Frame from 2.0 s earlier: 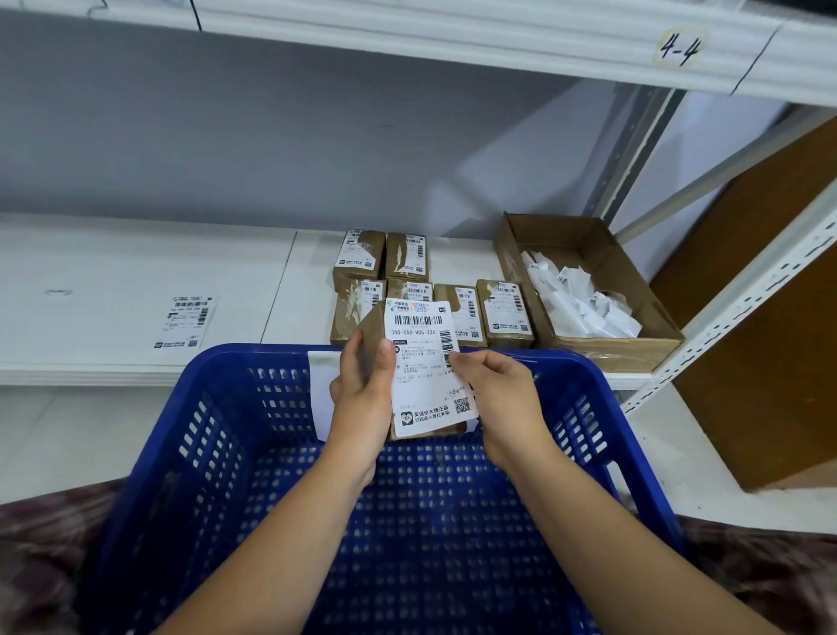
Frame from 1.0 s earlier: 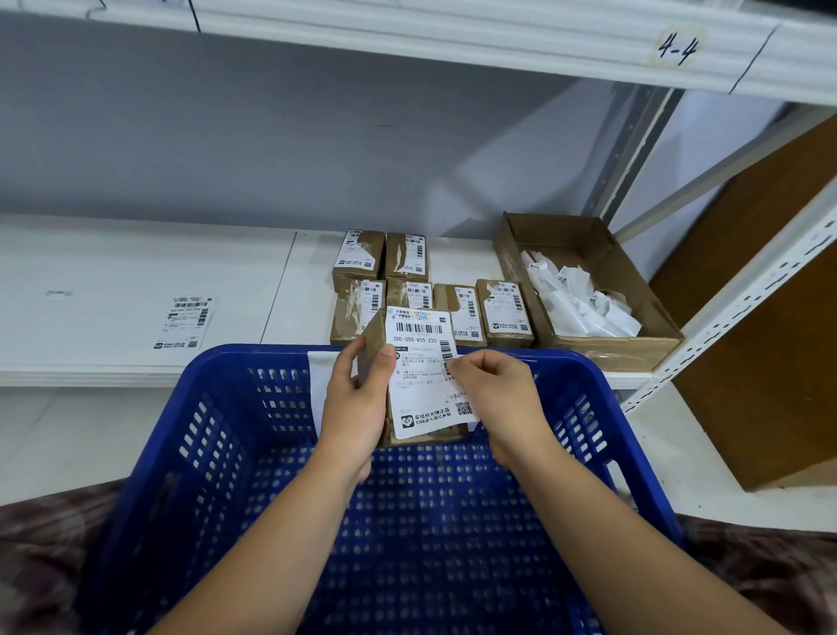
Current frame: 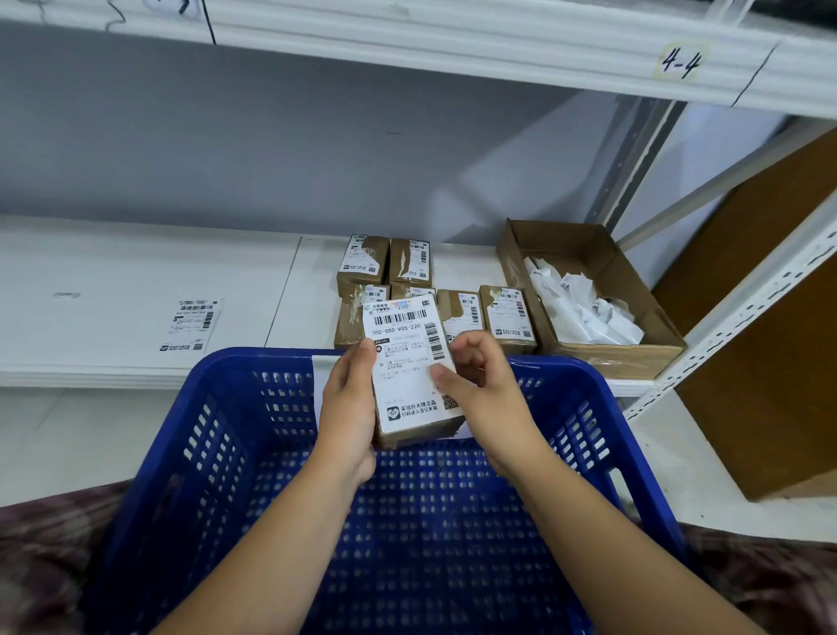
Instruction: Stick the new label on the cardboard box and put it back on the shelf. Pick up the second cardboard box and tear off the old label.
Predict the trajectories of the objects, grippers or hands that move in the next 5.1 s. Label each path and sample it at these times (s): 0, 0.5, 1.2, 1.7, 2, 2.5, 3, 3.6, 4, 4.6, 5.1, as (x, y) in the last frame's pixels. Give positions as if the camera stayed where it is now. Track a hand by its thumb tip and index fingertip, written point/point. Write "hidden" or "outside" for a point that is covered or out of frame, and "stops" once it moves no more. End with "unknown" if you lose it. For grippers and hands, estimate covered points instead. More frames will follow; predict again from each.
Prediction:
small cardboard box: (412, 372) (419, 374) (442, 389) (420, 422) (425, 401) (438, 359) (421, 332) (338, 277) (305, 278) (295, 306) (288, 304)
white shipping label: (411, 363) (418, 364) (444, 386) (420, 425) (427, 394) (441, 346) (422, 318) (335, 266) (303, 269) (293, 297) (285, 296)
left hand: (371, 342)/(383, 339) (377, 339)/(399, 340) (404, 351)/(406, 347) (385, 335)/(417, 361) (371, 331)/(408, 347) (424, 369)/(417, 352) (410, 365)/(394, 328) (317, 297)/(294, 272) (276, 288)/(280, 277) (282, 319)/(286, 298) (332, 331)/(323, 326)
right hand: (432, 367)/(447, 349) (431, 370)/(424, 363) (435, 370)/(462, 316) (410, 409)/(424, 345) (427, 379)/(433, 343) (428, 387)/(456, 333) (446, 368)/(445, 336) (356, 304)/(366, 283) (310, 304)/(319, 297) (325, 318)/(329, 301) (336, 336)/(367, 313)

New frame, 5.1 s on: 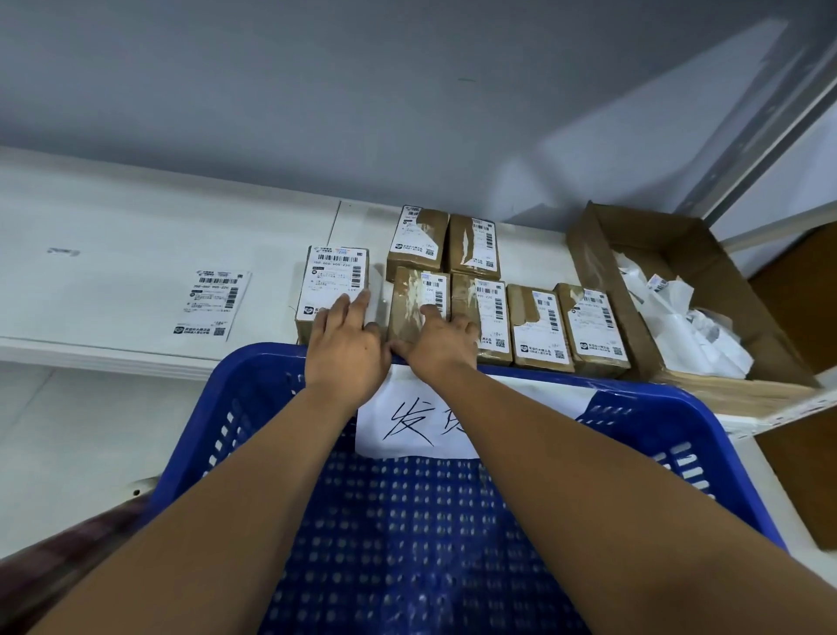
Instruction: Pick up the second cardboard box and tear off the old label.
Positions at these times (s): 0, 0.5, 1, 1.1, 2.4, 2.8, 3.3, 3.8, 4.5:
cardboard box with paper residue: (418, 304) (418, 304) (412, 300) (413, 299) (561, 495) (529, 532) (532, 547) (538, 551) (534, 568)
torn shipping label: (434, 292) (434, 292) (430, 291) (431, 289) (576, 486) (540, 522) (537, 534) (542, 540) (531, 557)
left hand: (388, 333)/(374, 322) (389, 340)/(376, 346) (369, 362)/(372, 346) (366, 348)/(375, 333) (543, 486)/(488, 371) (541, 455)/(541, 397) (552, 455)/(545, 426) (553, 456)/(543, 425) (542, 451)/(537, 451)
right hand: (392, 338)/(427, 310) (390, 339)/(426, 313) (393, 319)/(428, 282) (391, 321)/(436, 281) (612, 463)/(621, 385) (564, 500)/(552, 450) (582, 528)/(546, 454) (598, 541)/(551, 461) (574, 563)/(557, 468)

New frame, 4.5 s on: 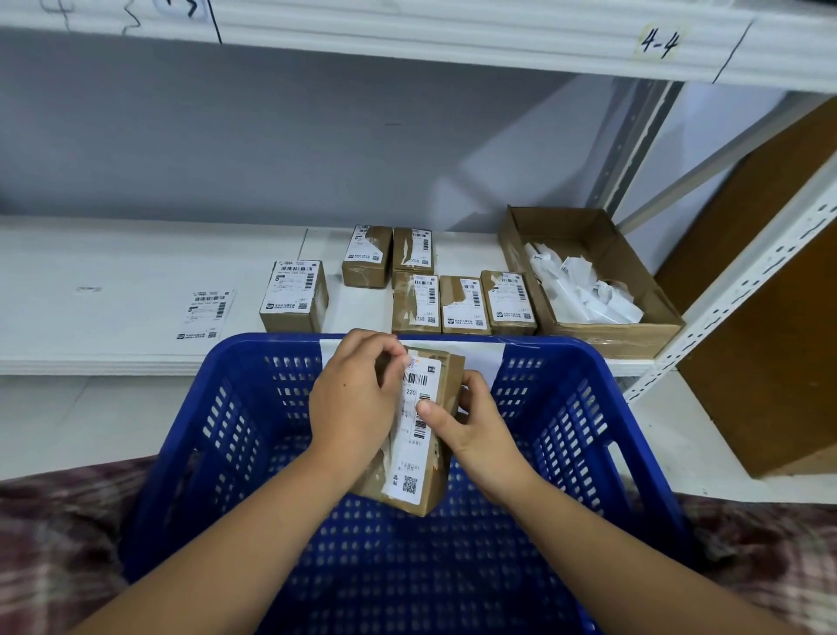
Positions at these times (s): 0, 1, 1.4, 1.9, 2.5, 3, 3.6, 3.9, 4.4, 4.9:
cardboard box with paper residue: (412, 429) (411, 426) (407, 430) (412, 439) (406, 426) (401, 432) (412, 430) (404, 428) (427, 416) (443, 402)
torn shipping label: (415, 428) (415, 423) (411, 427) (424, 440) (418, 424) (431, 430) (422, 429) (437, 398) (437, 428) (444, 411)
left hand: (404, 351)/(403, 353) (409, 357)/(406, 344) (392, 346)/(392, 350) (408, 363)/(410, 366) (418, 359)/(424, 340) (417, 382)/(437, 379) (453, 367)/(439, 324) (435, 362)/(429, 367) (455, 376)/(453, 379) (455, 371)/(457, 383)
right hand: (417, 406)/(432, 372) (420, 394)/(428, 369) (421, 383)/(422, 373) (441, 356)/(420, 381) (434, 362)/(420, 373) (433, 362)/(423, 383) (437, 357)/(429, 371) (436, 350)/(421, 365) (455, 343)/(446, 358) (471, 333)/(456, 354)

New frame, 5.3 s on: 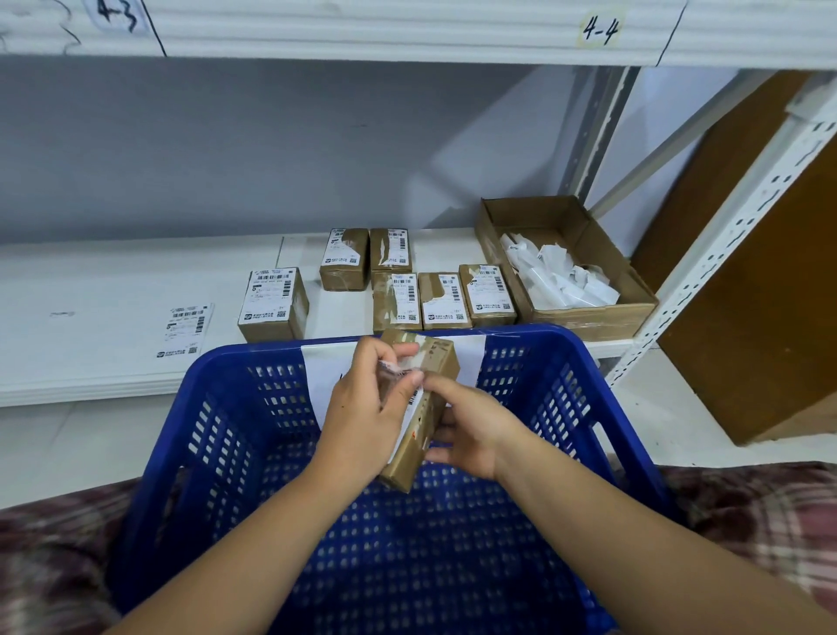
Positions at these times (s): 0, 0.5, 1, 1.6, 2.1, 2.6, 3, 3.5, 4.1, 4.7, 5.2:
cardboard box with paper residue: (413, 406) (449, 369) (457, 373) (482, 387) (439, 394) (434, 361) (411, 308) (410, 311) (406, 301) stops
torn shipping label: (405, 399) (428, 391) (431, 389) (424, 414) (382, 382) (392, 336) (368, 319) (349, 328) (384, 317) (527, 284) hidden
left hand: (413, 371)/(400, 372) (426, 361)/(409, 375) (431, 370)/(418, 384) (414, 366)/(408, 378) (415, 387)/(368, 339) (380, 326)/(391, 323) (371, 307)/(376, 318) (361, 309)/(358, 321) (384, 299)/(390, 279) (438, 305)/(446, 290) (441, 315)/(459, 309)
right hand: (408, 379)/(402, 388) (463, 343)/(456, 354) (471, 345)/(465, 361) (494, 359)/(498, 375) (451, 363)/(451, 367) (448, 320)/(451, 338) (429, 275)/(435, 294) (418, 285)/(431, 300) (400, 302)/(392, 323) (527, 292)/(525, 288) (511, 310)/(540, 298)

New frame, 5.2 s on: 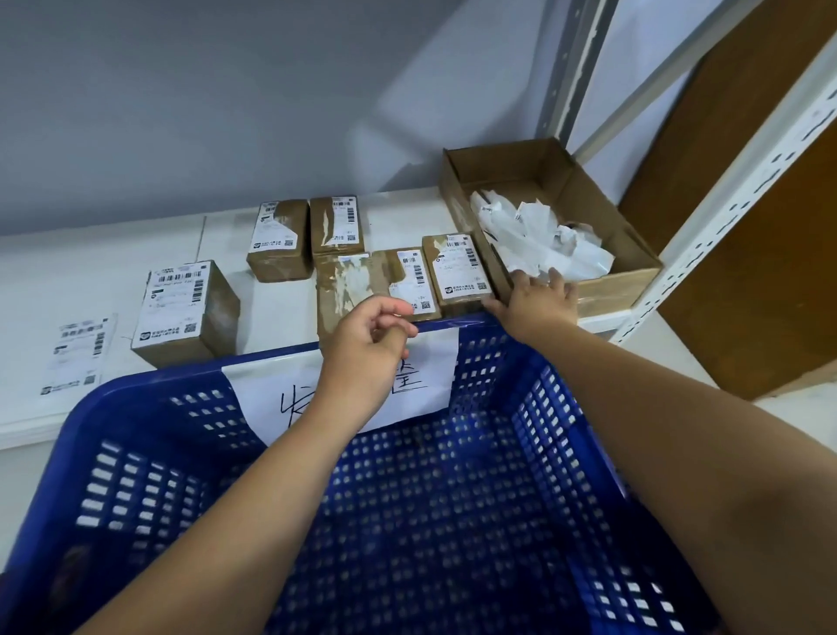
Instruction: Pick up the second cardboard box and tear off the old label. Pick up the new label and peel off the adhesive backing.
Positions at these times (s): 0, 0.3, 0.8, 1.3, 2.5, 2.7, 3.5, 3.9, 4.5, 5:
white shipping label: (77, 355) (77, 355) (77, 355) (77, 355) (105, 349) (130, 348) (99, 251) (319, 308) (382, 480) (399, 511)
pile of spare shipping labels: hidden hidden hidden hidden (71, 358) (95, 356) stops
left hand: (394, 320)/(415, 312) (385, 329)/(406, 317) (339, 337)/(354, 332) (103, 347)/(113, 332) (128, 378)/(104, 370) (129, 377)/(111, 346) (123, 275)/(115, 266) (331, 369)/(290, 277) (287, 420)/(305, 421) (301, 426)/(322, 439)
right hand: (487, 293)/(522, 273) (498, 283)/(520, 277) (406, 294)/(401, 293) (194, 336)/(192, 349) (155, 348)/(157, 362) (154, 347)/(159, 360) (158, 280)/(168, 291) (307, 292)/(299, 290) (368, 435)/(346, 419) (367, 443)/(348, 433)

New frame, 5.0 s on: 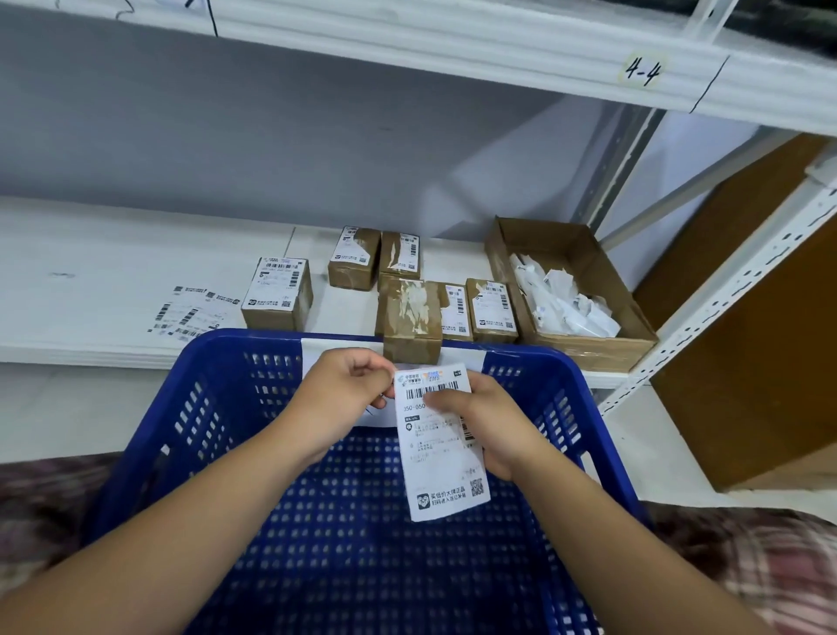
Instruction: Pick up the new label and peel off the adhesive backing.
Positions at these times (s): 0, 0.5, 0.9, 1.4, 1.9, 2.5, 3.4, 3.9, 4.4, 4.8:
white shipping label: (441, 441) (426, 430) (387, 396) (392, 415) (388, 434) (422, 381) (468, 351) (454, 348) (426, 355) (401, 348)
white backing paper: hidden hidden hidden hidden hidden (394, 432) (356, 366) (381, 459) (393, 461) (390, 440)
left hand: (388, 370)/(404, 378) (403, 383)/(416, 388) (396, 369)/(413, 376) (409, 377)/(422, 382) (409, 377)/(418, 395) (371, 364)/(390, 374) (320, 363)/(321, 351) (410, 390)/(411, 379) (404, 392)/(409, 366) (374, 358)/(383, 364)
right hand: (424, 395)/(414, 385) (428, 383)/(448, 357) (408, 388)/(399, 374) (421, 390)/(402, 373) (414, 393)/(395, 377) (457, 372)/(437, 386) (530, 364)/(512, 363) (490, 369)/(477, 365) (423, 390)/(406, 389) (379, 408)/(388, 378)

